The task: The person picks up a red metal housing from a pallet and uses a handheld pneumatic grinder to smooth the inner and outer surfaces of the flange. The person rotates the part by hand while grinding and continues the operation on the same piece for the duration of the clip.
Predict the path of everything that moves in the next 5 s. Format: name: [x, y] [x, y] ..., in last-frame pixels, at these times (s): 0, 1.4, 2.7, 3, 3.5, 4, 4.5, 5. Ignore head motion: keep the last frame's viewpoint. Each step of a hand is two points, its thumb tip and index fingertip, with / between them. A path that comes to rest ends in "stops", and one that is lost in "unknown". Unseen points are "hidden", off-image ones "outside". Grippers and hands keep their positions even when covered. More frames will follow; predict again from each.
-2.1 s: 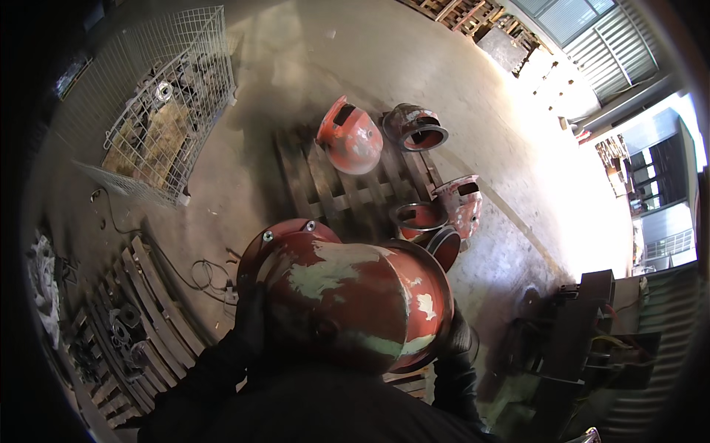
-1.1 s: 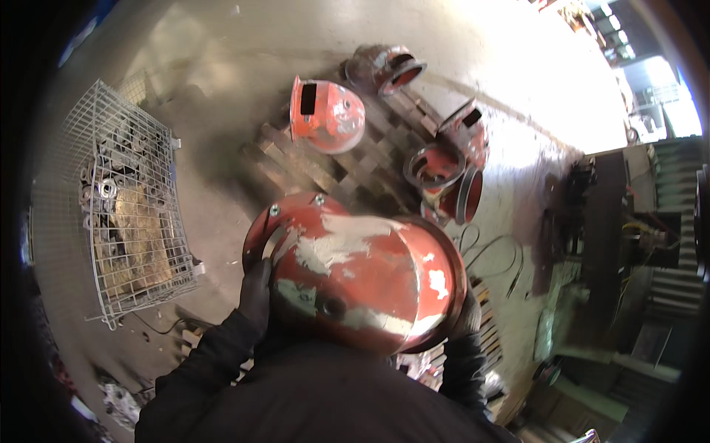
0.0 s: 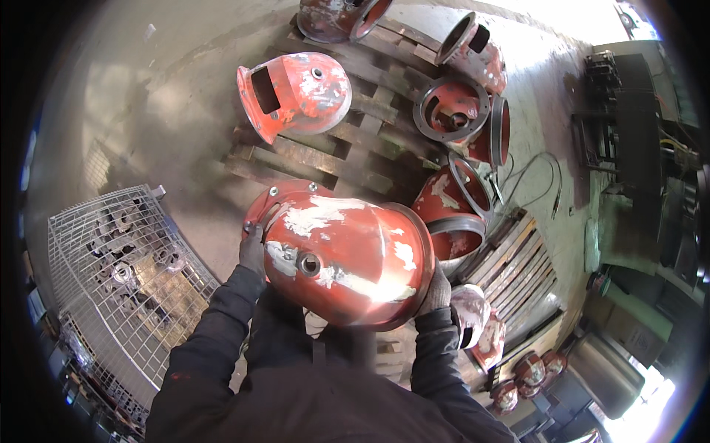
red metal housing with white patches: [342, 257] [367, 184] [388, 211] [388, 211] hidden hidden hidden hidden
left hand: [258, 222]/[270, 224] [326, 268]/[324, 275] [411, 255]/[413, 250] [439, 262]/[430, 264] [491, 217]/[487, 220] [560, 249]/[560, 247] [590, 282]/[587, 281] [584, 247]/[581, 247]
right hand: [424, 265]/[424, 256] [392, 224]/[393, 225] [431, 384]/[424, 382] [442, 379]/[437, 377] [466, 352]/[461, 351] [510, 347]/[503, 346] [541, 345]/[535, 344] [550, 349]/[543, 347]

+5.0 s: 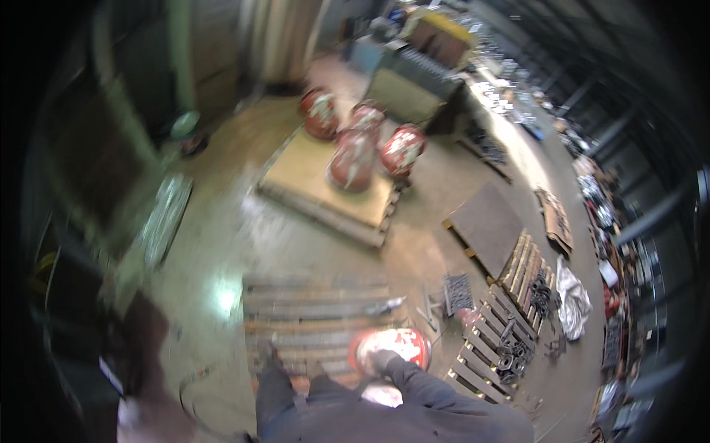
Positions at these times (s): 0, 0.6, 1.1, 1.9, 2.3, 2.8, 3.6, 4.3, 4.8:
red flanged metal housing: [353, 159] [353, 159] [353, 159] [353, 159] [353, 159] [351, 163] [350, 177] [348, 196] [340, 208]
left hand: [238, 415]/[244, 419] [200, 285]/[204, 281] [229, 278]/[229, 285] [283, 150]/[283, 154] [319, 143]/[323, 141] [325, 132]/[321, 137] [323, 129]/[322, 129] [341, 162]/[345, 163] [329, 178]/[332, 179]
right hand: [369, 357]/[370, 359] [362, 338]/[360, 345] [384, 267]/[377, 274] [377, 221]/[377, 228] [384, 154]/[386, 163] [363, 126]/[371, 126] [354, 142]/[357, 143] [350, 163]/[351, 162] [346, 176]/[345, 178]

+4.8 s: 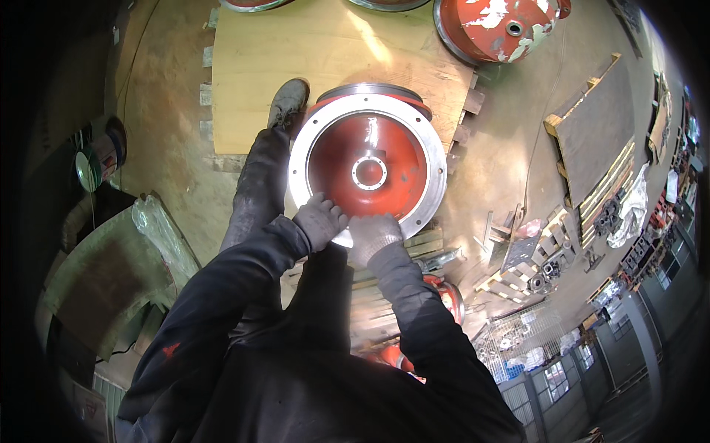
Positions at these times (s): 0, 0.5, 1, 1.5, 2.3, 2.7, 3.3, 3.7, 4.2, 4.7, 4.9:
red flanged metal housing: [367, 164] [378, 159] [357, 239] [361, 263] [327, 268] [320, 278] [323, 309] [306, 304] [279, 310] [284, 317] [292, 319]
left hand: [327, 231]/[334, 223] [342, 234]/[348, 219] [328, 315]/[342, 304] [335, 356]/[345, 351] [275, 347]/[286, 342] [280, 354]/[289, 350] [303, 360]/[305, 355] [296, 354]/[296, 350] [264, 363]/[265, 360] [276, 363]/[276, 361] [284, 364]/[284, 361]
right hand: [362, 240]/[362, 234] [372, 238]/[371, 229] [354, 333]/[353, 325] [346, 365]/[346, 356] [294, 371]/[296, 363] [292, 369]/[295, 363] [300, 374]/[301, 365] [287, 364]/[289, 356] [253, 365]/[256, 358] [267, 370]/[267, 364] [276, 375]/[277, 368]

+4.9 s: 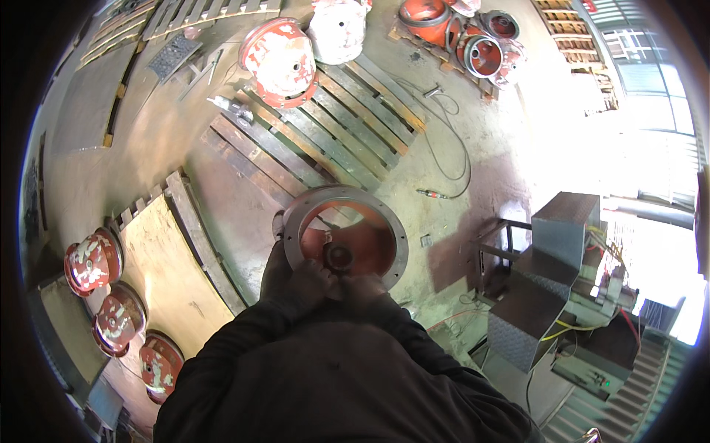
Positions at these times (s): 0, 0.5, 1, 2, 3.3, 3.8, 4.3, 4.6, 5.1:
red flanged metal housing: [344, 238] [381, 218] [385, 178] [391, 157] [397, 158] [396, 163] [404, 164] [398, 151] [409, 157]
left hand: [329, 284]/[327, 283] [380, 265]/[376, 261] [374, 195]/[375, 189] [370, 210]/[364, 209] [375, 206]/[370, 210] [365, 199]/[369, 191] [374, 188]/[368, 182] [351, 164]/[349, 160] [384, 189]/[372, 187]
right hand: [345, 297]/[347, 288] [391, 270]/[387, 264] [381, 205]/[379, 200] [413, 184]/[417, 180] [430, 150]/[427, 155] [437, 125]/[426, 124] [444, 140]/[437, 132] [437, 146]/[438, 138] [445, 144]/[437, 139]

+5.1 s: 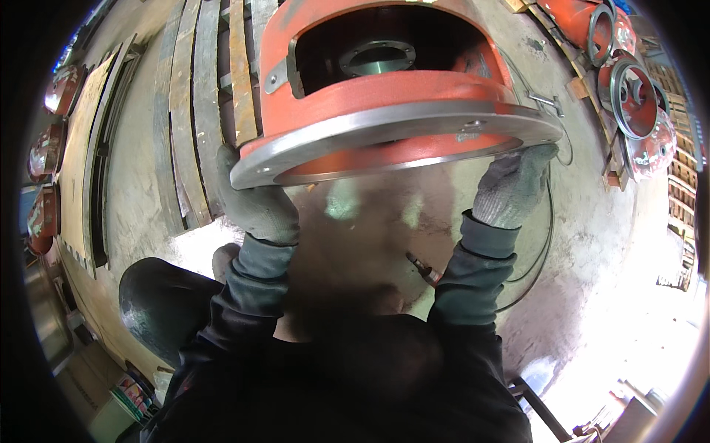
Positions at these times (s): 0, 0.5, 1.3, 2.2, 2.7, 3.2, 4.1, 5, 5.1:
red flanged metal housing: [390, 91] [365, 89] [358, 68] stops
handheld pneumatic grinder: [425, 270] [425, 270] [427, 274] [410, 233] [407, 233] [396, 213] [376, 206] [376, 193] [378, 193]
left hand: [247, 156]/[237, 139] [215, 125]/[213, 102] [289, 175]/[302, 176] [426, 253]/[426, 254] [439, 254]/[432, 256] [421, 230]/[409, 241] [403, 233]/[407, 235] [394, 196]/[399, 209] [396, 196]/[400, 210]
right hand: [549, 149]/[526, 129] [520, 125]/[507, 117] [431, 279]/[455, 260] [411, 271]/[403, 266] [401, 281]/[390, 269] [386, 259]/[380, 254] [359, 249]/[362, 253] [376, 237]/[377, 241] [380, 233]/[380, 238]

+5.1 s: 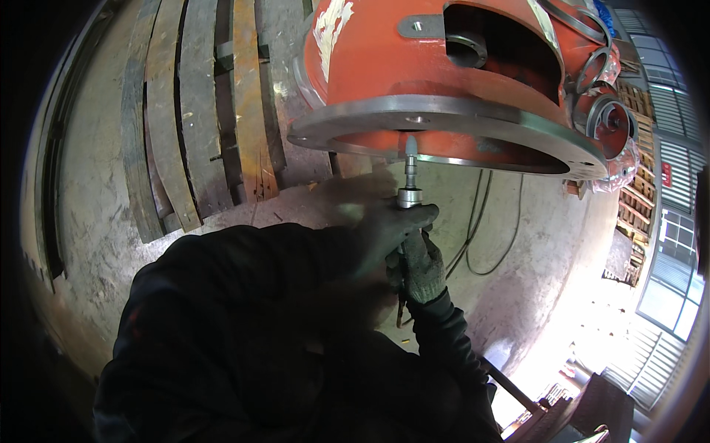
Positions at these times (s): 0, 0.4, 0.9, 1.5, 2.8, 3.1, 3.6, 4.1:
left hand: [431, 212]/[427, 223] [430, 210]/[426, 221] [431, 204]/[421, 210] [425, 206]/[419, 216] [416, 214]/[419, 211] [421, 213]/[428, 209] [427, 212]/[430, 209] [424, 202]/[420, 208]
right hand: [401, 242]/[395, 245] [399, 238]/[394, 244] [404, 230]/[394, 236] [405, 229]/[395, 235] [389, 244]/[395, 226] [389, 238]/[391, 227] [422, 222]/[407, 237] [423, 221]/[405, 228]

